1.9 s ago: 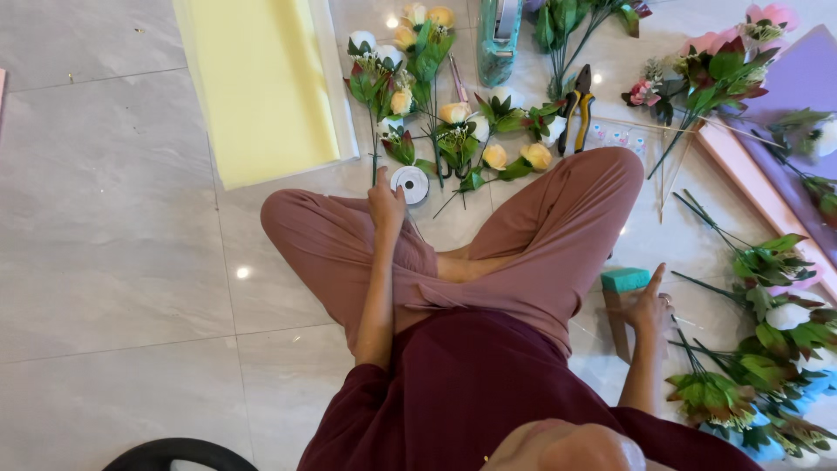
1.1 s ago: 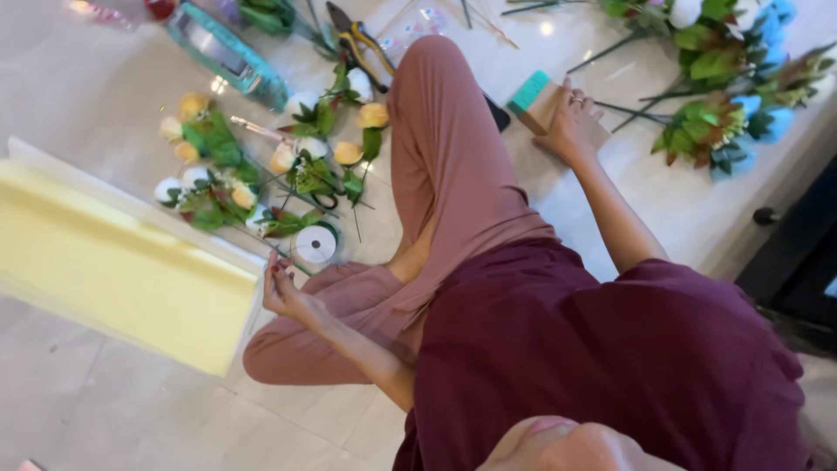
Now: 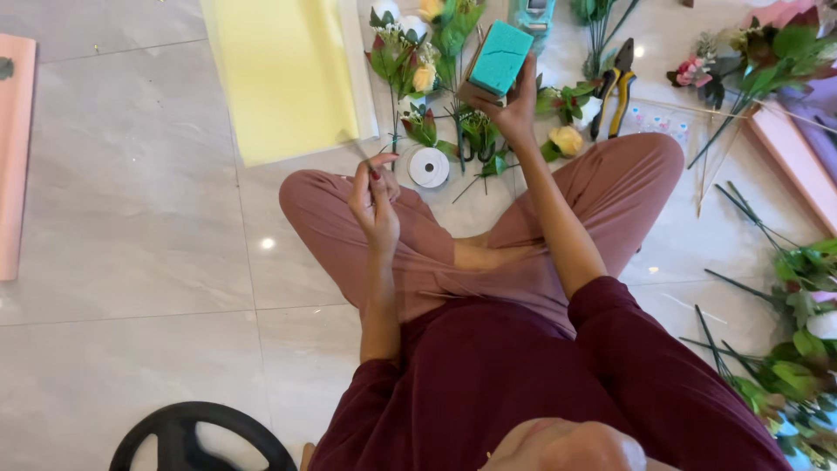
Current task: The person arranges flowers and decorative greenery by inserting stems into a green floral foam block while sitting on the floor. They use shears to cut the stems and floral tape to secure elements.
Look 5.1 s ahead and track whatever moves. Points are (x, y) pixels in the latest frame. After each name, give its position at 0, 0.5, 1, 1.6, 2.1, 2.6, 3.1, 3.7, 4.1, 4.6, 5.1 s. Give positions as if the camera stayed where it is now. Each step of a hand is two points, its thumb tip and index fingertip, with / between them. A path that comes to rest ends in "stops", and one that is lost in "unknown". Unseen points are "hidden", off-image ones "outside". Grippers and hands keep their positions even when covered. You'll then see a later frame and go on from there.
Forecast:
green floral foam block in cardboard sleeve: (497, 65) (465, 71) (492, 64) outside outside outside outside outside outside (515, 49) (502, 51)
white spool of green ribbon: (428, 167) (428, 180) (400, 178) (404, 165) stops
left hand: (378, 178)/(397, 163) (467, 197)/(446, 171) (420, 190)/(416, 164) (419, 161)/(415, 145) (368, 153)/(352, 139) (363, 155)/(350, 141) (411, 128)/(407, 111) (439, 130)/(441, 119) (460, 161)/(466, 134) (449, 152)/(438, 141) (459, 134)/(450, 110)
right hand: (457, 94)/(534, 22) (439, 84)/(493, 32) (456, 77)/(524, 27) (533, 122)/(604, 85) (737, 133)/(791, 145) (606, 232)/(644, 215) (596, 292)/(617, 281) outside outside (477, 69)/(530, 28) (457, 81)/(535, 32)

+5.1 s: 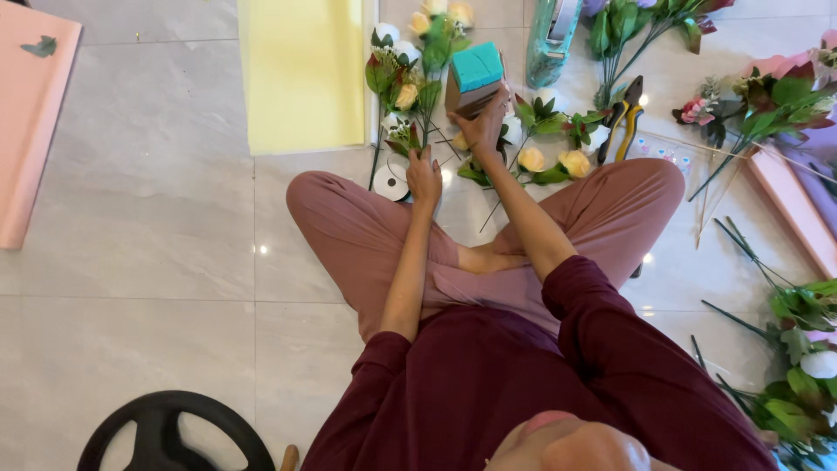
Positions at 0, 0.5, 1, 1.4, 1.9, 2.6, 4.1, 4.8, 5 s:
green floral foam block in cardboard sleeve: (476, 79) (468, 74) (468, 69) (465, 67) (463, 64) (459, 81) stops
white spool of green ribbon: (391, 182) (391, 182) (391, 182) (391, 182) (391, 182) (391, 182) (703, 216) (681, 236) (675, 241)
left hand: (438, 153)/(430, 130) (412, 122)/(421, 108) (402, 115)/(411, 104) (396, 118)/(408, 108) (395, 119)/(406, 109) (393, 122)/(417, 117) (538, 254)/(553, 243) (549, 319)/(553, 329) (534, 339)/(550, 359)
right hand: (436, 104)/(509, 62) (447, 88)/(518, 46) (449, 61)/(503, 45) (447, 62)/(498, 45) (445, 60)/(499, 41) (467, 142)/(464, 154) (684, 227)/(721, 198) (596, 179)/(594, 175) (519, 193)/(517, 181)

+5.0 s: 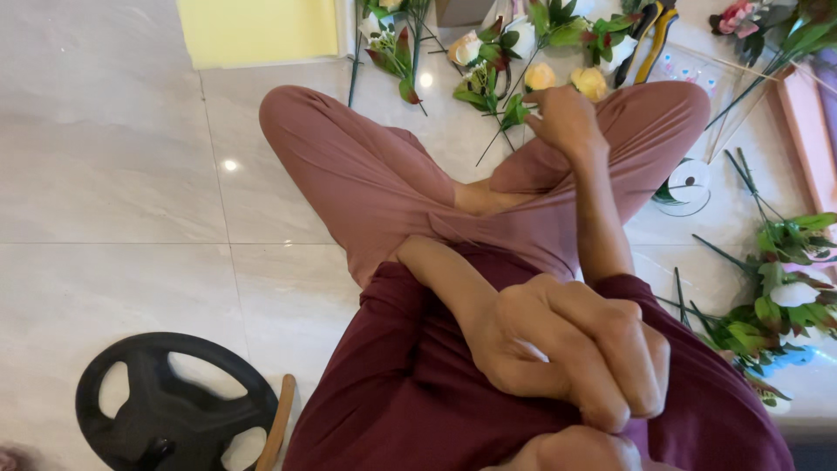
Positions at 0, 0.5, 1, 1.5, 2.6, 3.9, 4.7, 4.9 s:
peach rose stem with leaves and white sprigs: (473, 73) (473, 73) (477, 83) (513, 58) outside (494, 77) (479, 94) (482, 93)
left hand: (603, 400)/(620, 421) (532, 334)/(539, 341) (466, 108)/(465, 95) (507, 124)/(507, 115) (489, 118)/(517, 126) (487, 95)/(469, 60) (462, 97)/(468, 91) (465, 108)/(468, 85)
right hand: (526, 128)/(524, 112) (482, 72)/(491, 80) (485, 117)/(488, 114) (485, 105)/(502, 107) (536, 24)/(523, 35) (482, 96)/(488, 96) (530, 96)/(509, 113) (525, 92)/(509, 109)

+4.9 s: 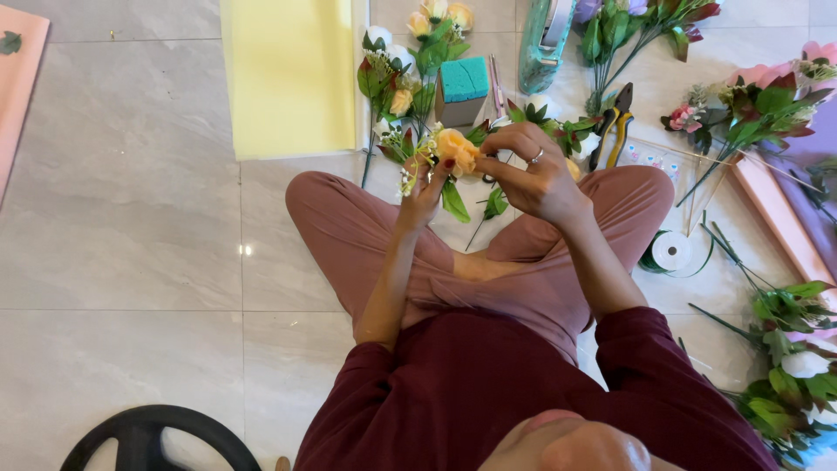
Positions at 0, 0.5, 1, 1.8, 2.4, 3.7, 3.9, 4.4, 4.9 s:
peach rose stem with leaves and white sprigs: (452, 158) (470, 170) (456, 172) (467, 179) (446, 165) (466, 109) (464, 133) (450, 156) (437, 92)
left hand: (453, 180)/(455, 164) (476, 188)/(471, 154) (458, 178)/(465, 163) (462, 191)/(470, 160) (445, 170)/(452, 167) (457, 149)/(453, 124) (469, 154)/(469, 144) (449, 155)/(448, 150) (461, 107)/(440, 78)
right hand: (490, 161)/(481, 174) (487, 163)/(491, 177) (474, 177)/(471, 172) (469, 175)/(481, 182) (464, 179)/(440, 150) (465, 166)/(461, 168) (462, 166)/(453, 166) (449, 168)/(456, 185) (441, 139)/(439, 138)

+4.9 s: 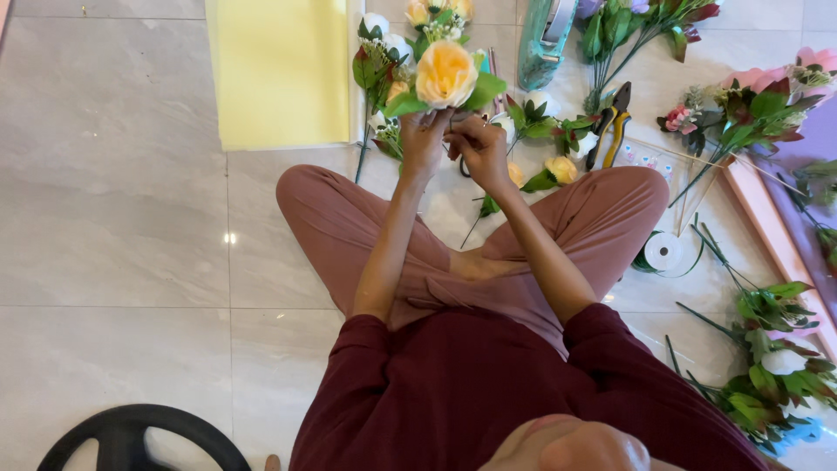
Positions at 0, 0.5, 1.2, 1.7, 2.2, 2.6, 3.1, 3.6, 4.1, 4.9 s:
peach rose stem with leaves and white sprigs: (445, 86) outside outside outside (495, 1) (492, 7) (485, 20) (486, 16) (478, 25) (480, 26)
left hand: (469, 103)/(449, 71) (489, 85)/(463, 18) (466, 95)/(447, 28) (467, 94)/(449, 31) (467, 91)/(450, 33) (457, 94)/(448, 32) (459, 92)/(449, 28) (458, 94)/(451, 31) (461, 92)/(450, 30) (474, 90)/(447, 31)
right hand: (446, 136)/(444, 134) (454, 34)/(458, 43) (448, 30)/(451, 44) (474, 20)/(473, 40) (467, 26)/(464, 44) (462, 37)/(467, 60) (455, 47)/(458, 53) (461, 37)/(460, 44) (456, 44)/(457, 49) (510, 90)/(515, 85)

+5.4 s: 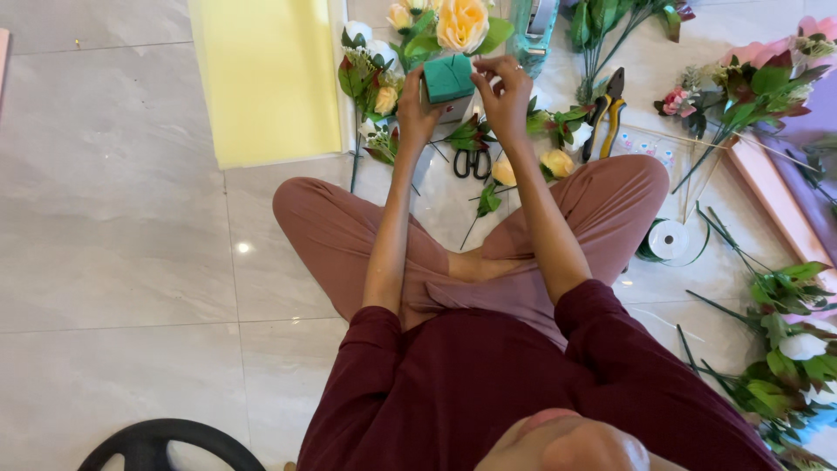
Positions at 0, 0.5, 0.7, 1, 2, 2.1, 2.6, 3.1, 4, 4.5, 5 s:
peach rose stem with leaves and white sprigs: (460, 31) (469, 37) (475, 27) (493, 12) (468, 19) (463, 26) (462, 37) (458, 29) stops
right hand: (468, 69)/(469, 64) (443, 48)/(443, 58) (460, 41)/(446, 52) (464, 21)/(453, 37) (442, 29)/(435, 43) (440, 42)/(438, 59) (438, 50)/(442, 49) (438, 50)/(441, 52) (433, 42)/(440, 46) (479, 64)/(486, 56) (478, 189)/(505, 201)

